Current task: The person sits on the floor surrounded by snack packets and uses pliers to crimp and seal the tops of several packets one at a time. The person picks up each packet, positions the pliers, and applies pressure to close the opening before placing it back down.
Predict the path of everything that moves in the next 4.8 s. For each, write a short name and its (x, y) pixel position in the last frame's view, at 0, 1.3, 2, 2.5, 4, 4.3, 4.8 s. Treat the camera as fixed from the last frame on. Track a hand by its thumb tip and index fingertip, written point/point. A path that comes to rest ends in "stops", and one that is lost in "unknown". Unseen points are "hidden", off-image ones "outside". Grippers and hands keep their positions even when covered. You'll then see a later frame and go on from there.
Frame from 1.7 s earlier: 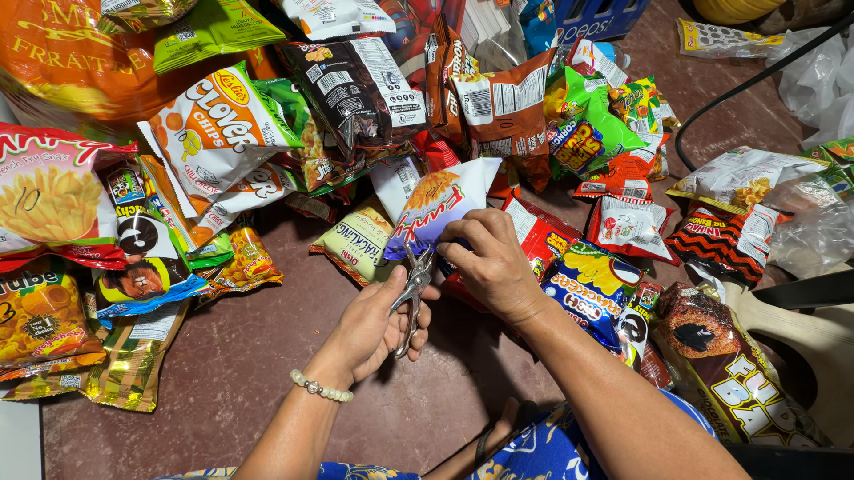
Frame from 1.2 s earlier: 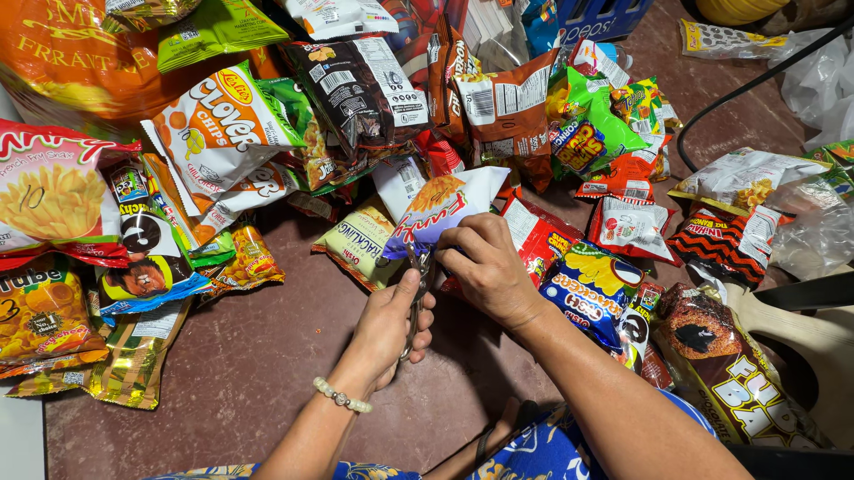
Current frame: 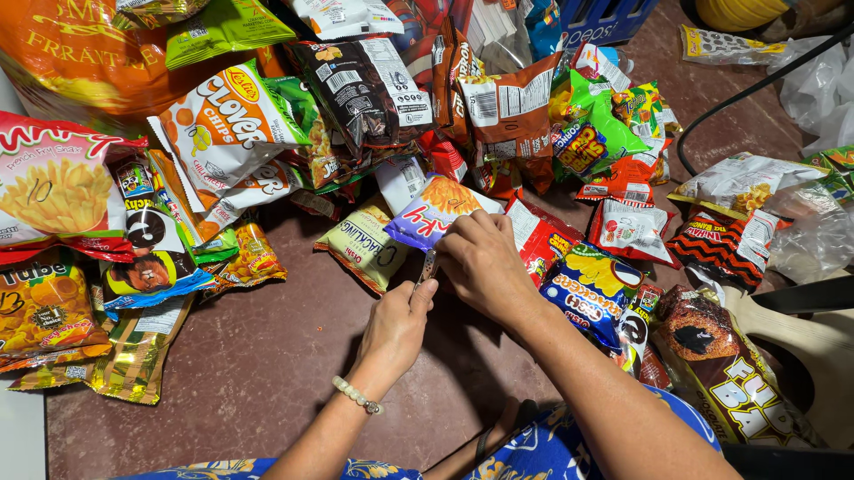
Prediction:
metal pliers: (426, 273) (430, 275) (433, 268) (425, 285) (414, 297) (411, 297) (424, 278)
left hand: (432, 280)/(423, 307) (430, 284)/(421, 314) (432, 283)/(418, 308) (417, 272)/(435, 301) (379, 250)/(432, 306) (371, 246)/(430, 299) (439, 284)/(427, 315)
right hand: (442, 266)/(439, 251) (447, 264)/(453, 255) (443, 270)/(451, 251) (452, 268)/(453, 244) (462, 269)/(453, 259) stops

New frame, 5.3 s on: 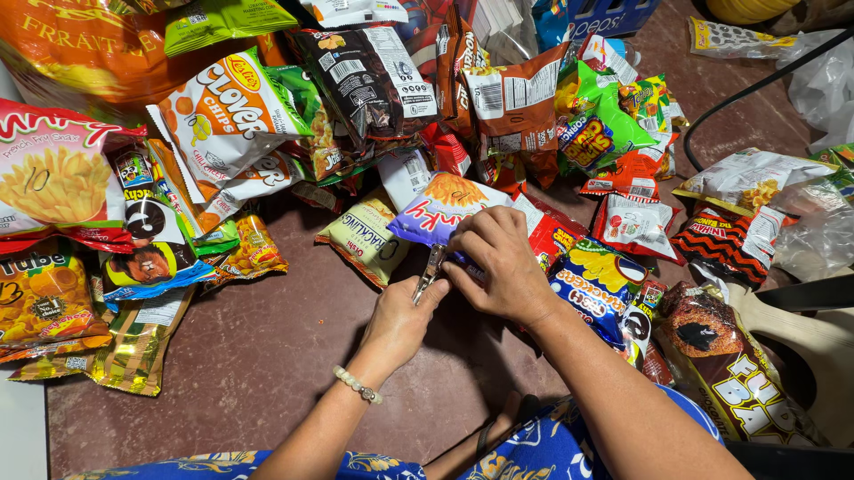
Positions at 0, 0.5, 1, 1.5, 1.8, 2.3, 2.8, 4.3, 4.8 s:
metal pliers: (428, 275) (431, 278) (426, 276) (424, 282) (424, 284) (427, 276) (427, 268) (394, 262) (320, 277)
purple and white Funky snack packet: (442, 211) (443, 209) (446, 208) (447, 209) (448, 209) (447, 216) (443, 210) (593, 267) (601, 274)
left hand: (446, 282)/(426, 312) (448, 286)/(418, 310) (443, 290)/(409, 304) (440, 297)/(406, 306) (442, 299)/(408, 306) (445, 289)/(414, 311) (432, 273)/(435, 300) (390, 251)/(408, 273) (307, 250)/(341, 276)
right hand: (451, 270)/(455, 251) (451, 264)/(455, 254) (447, 263)/(454, 250) (445, 268)/(453, 257) (444, 268)/(454, 257) (487, 226)/(493, 227) (459, 273)/(444, 209) (573, 341)/(564, 278) (398, 279)/(400, 269)

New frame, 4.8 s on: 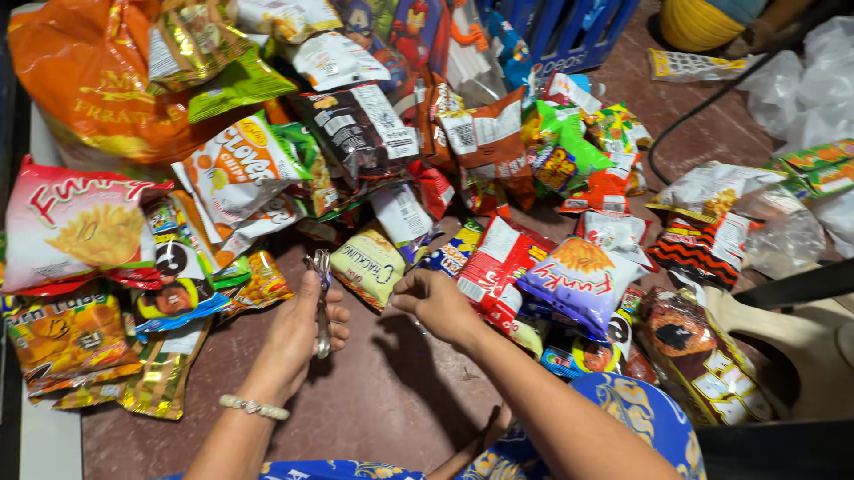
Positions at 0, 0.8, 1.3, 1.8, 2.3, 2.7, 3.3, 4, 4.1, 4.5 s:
metal pliers: (322, 300) (283, 269) (277, 267) (269, 265) (260, 262) (335, 304) (383, 298) (379, 293) stops
pale yellow Oishi Cracklings packet: (370, 264) (347, 274) (330, 293) (314, 273) (331, 252) (376, 224) (379, 216) (379, 215) stops
left hand: (309, 276)/(340, 299) (292, 265)/(300, 294) (312, 273)/(333, 288) (299, 273)/(296, 268) (315, 262)/(298, 254) (357, 296)/(362, 302) (394, 306)/(401, 318) (388, 302)/(394, 308) (386, 299)/(403, 313) (381, 297)/(403, 314)
right hand: (393, 298)/(394, 289) (376, 281)/(373, 293) (371, 304)/(383, 317) (385, 297)/(395, 304) (383, 291)/(373, 288) (410, 263)/(406, 238) (406, 265)/(409, 238) (401, 270)/(406, 246) stops

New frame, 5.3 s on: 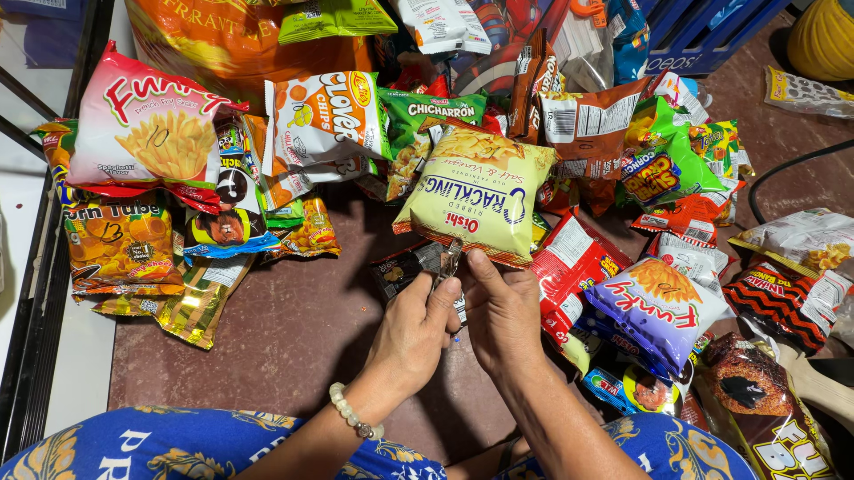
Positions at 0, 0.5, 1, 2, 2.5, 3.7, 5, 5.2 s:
metal pliers: (448, 264) (450, 266) (451, 267) (453, 266) (439, 259) (446, 276) stops
pale yellow Oishi Cracklings packet: (476, 193) (477, 194) (477, 195) (479, 189) (464, 205) (469, 217) (484, 197) (484, 197)
left hand: (454, 280)/(455, 301) (457, 280)/(455, 299) (458, 284)/(454, 303) (459, 277)/(460, 297) (453, 272)/(440, 291) (460, 286)/(449, 301) (461, 296)/(456, 309) (456, 300)/(463, 292)
right hand: (478, 255)/(479, 229) (480, 251)/(476, 231) (483, 251)/(474, 232) (487, 251)/(471, 229) (411, 301)/(430, 263) (495, 249)/(472, 245) (499, 251)/(490, 238) (500, 251)/(493, 238)

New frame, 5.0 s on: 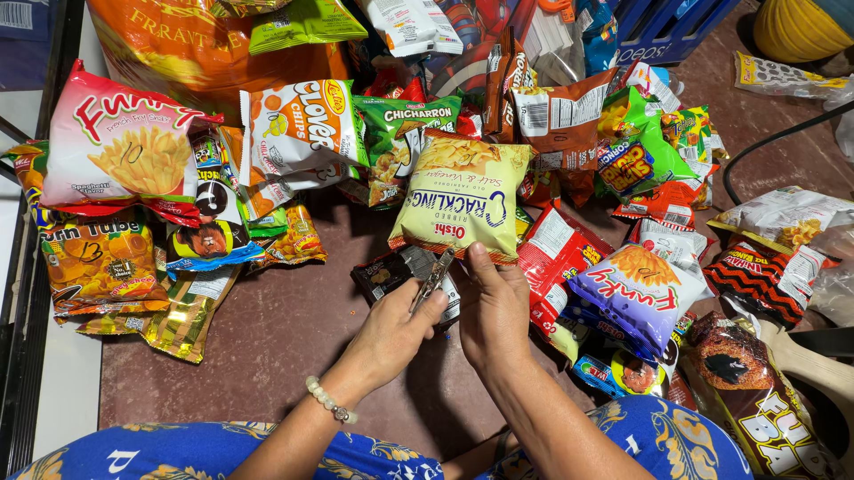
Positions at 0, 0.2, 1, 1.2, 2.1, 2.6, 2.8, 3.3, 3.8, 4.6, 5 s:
left hand: (444, 294)/(442, 307) (440, 298)/(447, 290) (444, 287)/(440, 309) (432, 280)/(449, 295) (436, 281)/(425, 286) (439, 284)/(428, 294) (441, 281)/(422, 289) (439, 282)/(427, 303) (438, 280)/(426, 307) (441, 281)/(428, 295) (437, 284)/(431, 281)

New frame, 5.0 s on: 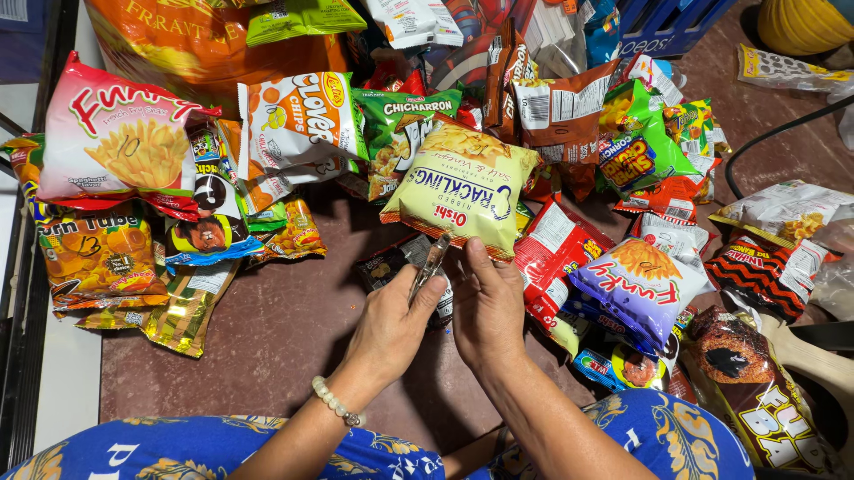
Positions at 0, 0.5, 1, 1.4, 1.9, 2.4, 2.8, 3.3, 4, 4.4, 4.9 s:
metal pliers: (430, 267) (432, 264) (390, 239) (450, 212) (497, 199) (544, 231) (541, 238) (531, 235) (516, 231) (488, 215) (448, 197)
pale yellow Oishi Cracklings packet: (462, 188) (504, 174) (520, 200) (539, 229) (554, 234) (577, 253) (568, 260) (555, 252) (557, 272) (558, 245) (544, 238)
left hand: (441, 278)/(435, 275) (437, 280)/(424, 297) (407, 253)/(409, 265) (491, 228)/(483, 228) (531, 233)/(516, 210) (549, 267)/(539, 233) (549, 276)/(529, 241) (539, 272)/(527, 250) (532, 263)/(517, 247) (529, 248)/(509, 234) (495, 235)/(477, 212)
right hand: (478, 242)/(471, 223) (516, 227)/(506, 209) (527, 250)/(525, 229) (545, 274)/(533, 258) (586, 286)/(614, 226) (566, 306)/(611, 234) (545, 317)/(603, 241) (529, 285)/(565, 216) (572, 211)/(587, 205) (600, 178)/(595, 198) (602, 177)/(596, 189)

